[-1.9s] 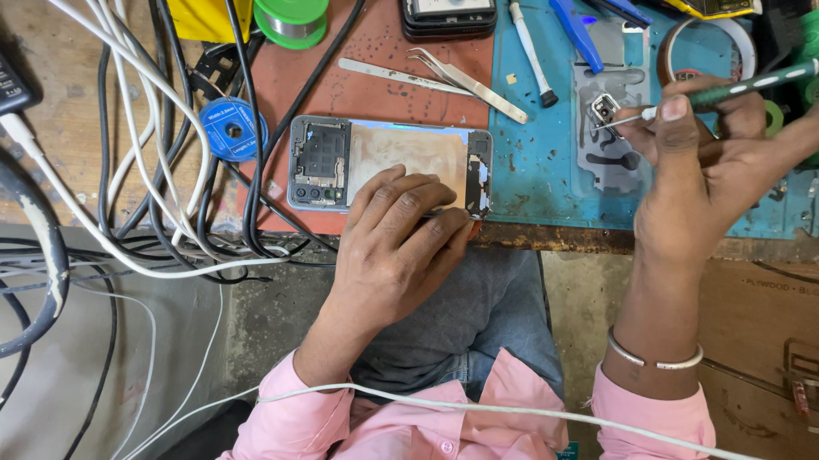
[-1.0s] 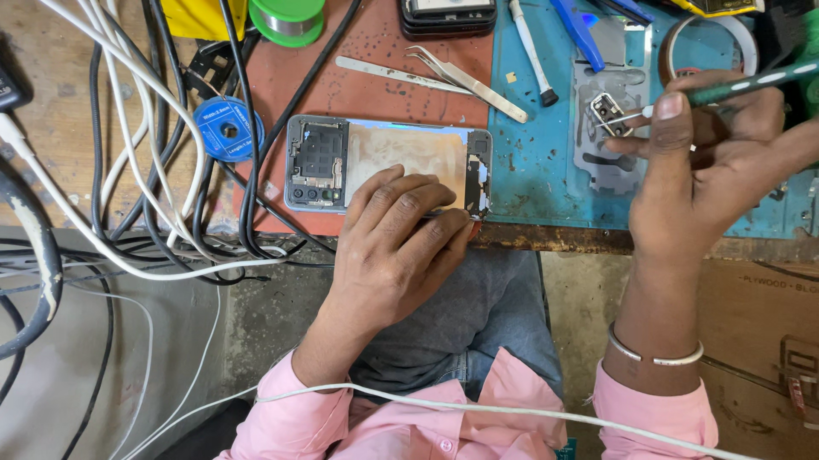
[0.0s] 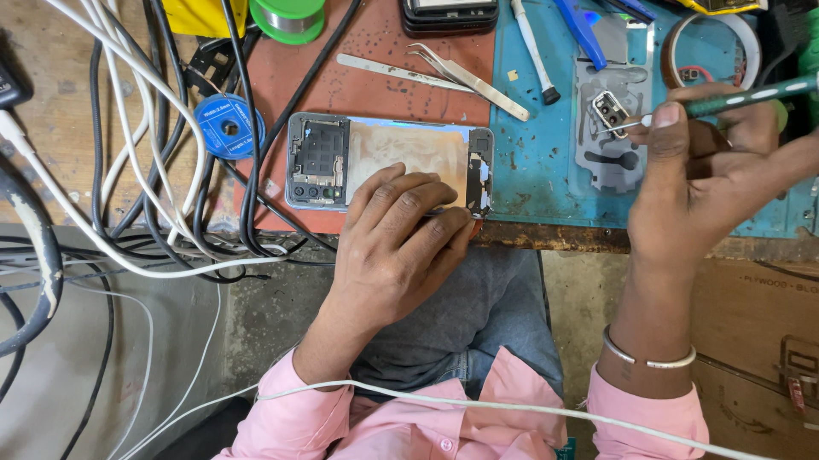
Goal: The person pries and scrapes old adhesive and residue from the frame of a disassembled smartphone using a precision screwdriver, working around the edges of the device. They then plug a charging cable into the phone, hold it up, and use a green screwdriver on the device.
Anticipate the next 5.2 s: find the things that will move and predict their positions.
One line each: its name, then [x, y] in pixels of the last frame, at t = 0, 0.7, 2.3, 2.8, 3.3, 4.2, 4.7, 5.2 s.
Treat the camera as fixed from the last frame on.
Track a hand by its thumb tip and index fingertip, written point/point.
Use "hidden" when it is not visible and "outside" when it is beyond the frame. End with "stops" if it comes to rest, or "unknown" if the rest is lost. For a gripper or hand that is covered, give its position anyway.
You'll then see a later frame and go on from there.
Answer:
green precision screwdriver: [723, 102] [604, 125] [601, 124] [553, 100] [537, 94] [524, 99] [526, 111] [749, 145]
left hand: [467, 228]/[460, 217] [474, 229]/[461, 219] [478, 232]/[462, 222] [479, 231]/[463, 217] [478, 229]/[465, 217] [485, 198]/[473, 187] [498, 227]/[466, 221] [491, 228]/[485, 216]
right hand: [673, 126]/outside [553, 157]/[706, 112] [550, 160]/[698, 112] [508, 138]/[608, 53] [510, 139]/[600, 56] [505, 135]/[577, 49] [528, 133]/[633, 62] [680, 179]/outside

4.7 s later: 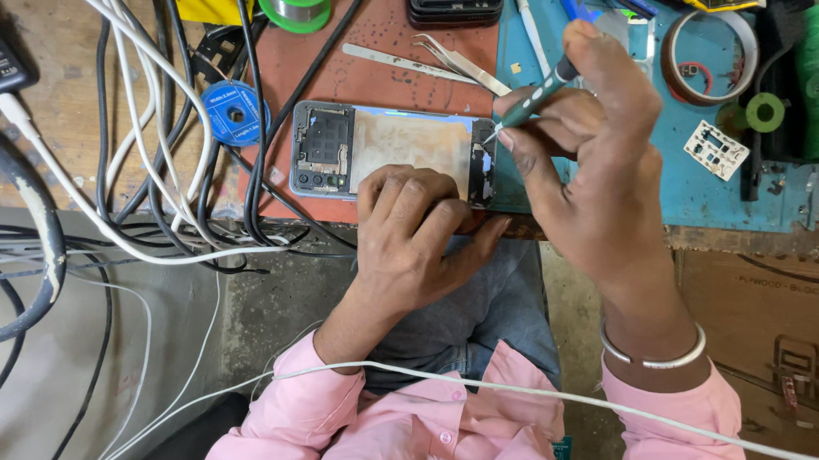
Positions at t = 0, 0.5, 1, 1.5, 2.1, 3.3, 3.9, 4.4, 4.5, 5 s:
green precision screwdriver: [530, 102] [748, 141] [725, 109] [700, 146] [611, 169] [538, 142] [530, 134] [544, 132] [540, 121] [523, 150]
left hand: [499, 219]/[468, 213] [492, 220]/[487, 208] [492, 218]/[481, 213] [492, 221]/[465, 225] [492, 222]/[460, 227] [493, 222]/[468, 218] stops
right hand: [531, 125]/[636, 52] [680, 175]/outside [670, 145]/outside [647, 155]/[814, 138] [556, 189]/[708, 167] [507, 166]/[593, 81] [509, 166]/[588, 83] [506, 164]/[588, 74] [506, 159]/[599, 73] [511, 178]/[581, 100]

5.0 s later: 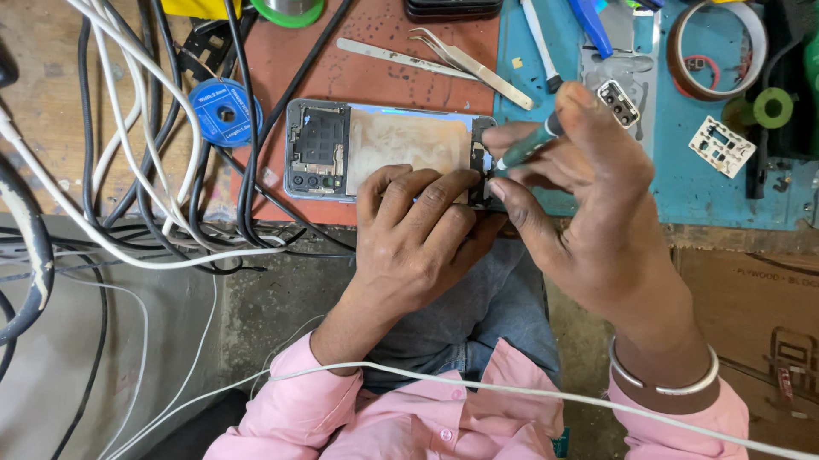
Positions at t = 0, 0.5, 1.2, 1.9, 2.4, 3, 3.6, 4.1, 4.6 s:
green precision screwdriver: [525, 147] [774, 117] [738, 120] [624, 80] [621, 79] [618, 78] [614, 78] [559, 77] [564, 57]
left hand: [492, 220]/[465, 216] [492, 214]/[464, 218] [492, 215]/[465, 219] [497, 239]/[448, 260] stops
right hand: [511, 175]/[587, 96] [702, 141]/outside [681, 143]/outside [577, 120]/[734, 72] [571, 117]/[728, 67] [566, 115]/[723, 65] [561, 116]/[717, 65] [550, 116]/[637, 50] [516, 105]/[623, 20]

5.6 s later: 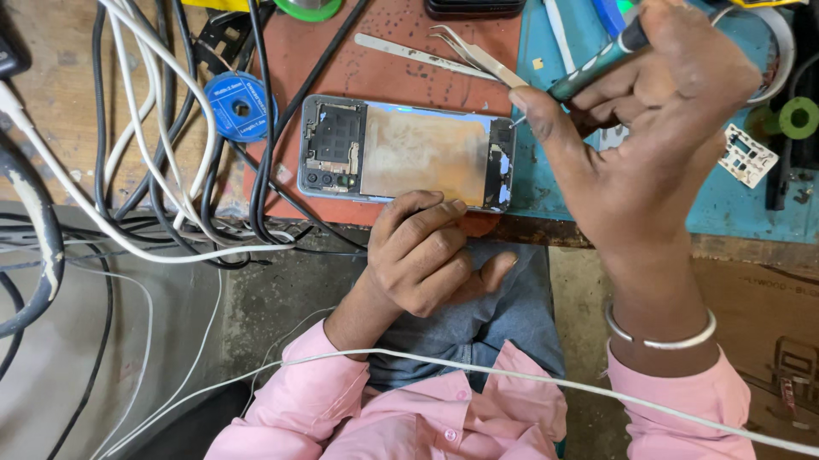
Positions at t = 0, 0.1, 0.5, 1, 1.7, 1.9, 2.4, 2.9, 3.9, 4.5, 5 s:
green precision screwdriver: [586, 73] [574, 63] [590, 63] [586, 68] [503, 68] [453, 55] [442, 45] stops
white charging cable with green tip: hidden hidden hidden hidden hidden hidden hidden hidden hidden [358, 268] [514, 308]
left hand: [507, 244]/[459, 258] [507, 243]/[459, 255] [506, 247]/[456, 259] [506, 249]/[456, 258] [499, 239]/[447, 256] [501, 242]/[448, 256] [484, 322]/[441, 317] [388, 276]/[366, 292] [346, 169]/[352, 172] [422, 267]/[429, 248] [479, 291]/[464, 234]
right hand: [540, 120]/[654, 35] [534, 124]/[645, 38] [540, 99]/[652, 20] [538, 111]/[660, 30] [501, 86]/[543, 85] [445, 71]/[449, 58] [418, 210]/[435, 129] [411, 212]/[431, 127] [414, 209]/[450, 133] [521, 272]/[520, 270] [554, 251]/[548, 213]

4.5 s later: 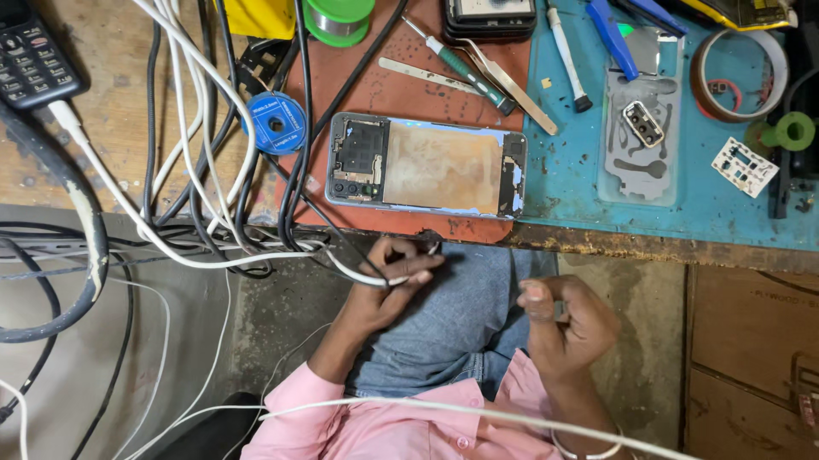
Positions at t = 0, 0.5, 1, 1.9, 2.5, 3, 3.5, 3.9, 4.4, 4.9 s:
smartphone with back cover removed: [426, 166] [426, 166] [425, 162] [404, 139] [397, 102] [403, 105] [400, 104] stops
white charging cable with green tip: [371, 280] [527, 315] [469, 255] [527, 305] [448, 258] [455, 276] stops
left hand: [434, 279]/[440, 260] [490, 301]/[476, 244] [458, 297]/[461, 278] [416, 190]/[434, 148] [361, 93]/[448, 73] [363, 92]/[451, 71] [363, 97]/[451, 77] [366, 98]/[452, 79] [372, 107]/[458, 87] [372, 109]/[458, 90]
right hand: [532, 283]/[531, 281] [565, 259]/[557, 224] [434, 229]/[496, 98] [573, 272]/[571, 207] [464, 243]/[489, 225] [462, 246]/[486, 225] [459, 245]/[482, 225] [458, 243]/[478, 223] stops

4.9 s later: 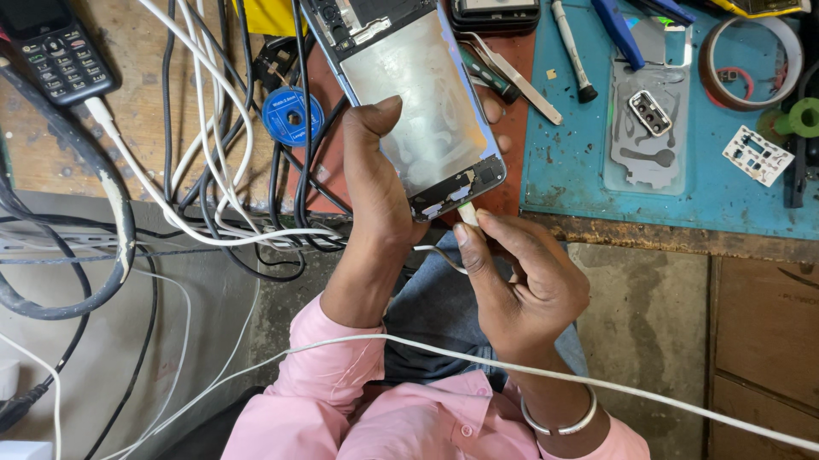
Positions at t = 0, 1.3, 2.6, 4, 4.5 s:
smartphone with back cover removed: [406, 98] [482, 95] [478, 95] stops
white charging cable with green tip: [458, 268] [470, 289] [468, 289] stops
left hand: [383, 105]/[466, 85] [352, 128]/[423, 65] [350, 140]/[419, 71] [346, 154]/[413, 72] [348, 156]/[415, 70]
right hand: [464, 235]/[483, 213] [542, 212]/[529, 181] [538, 213]/[524, 179] stops

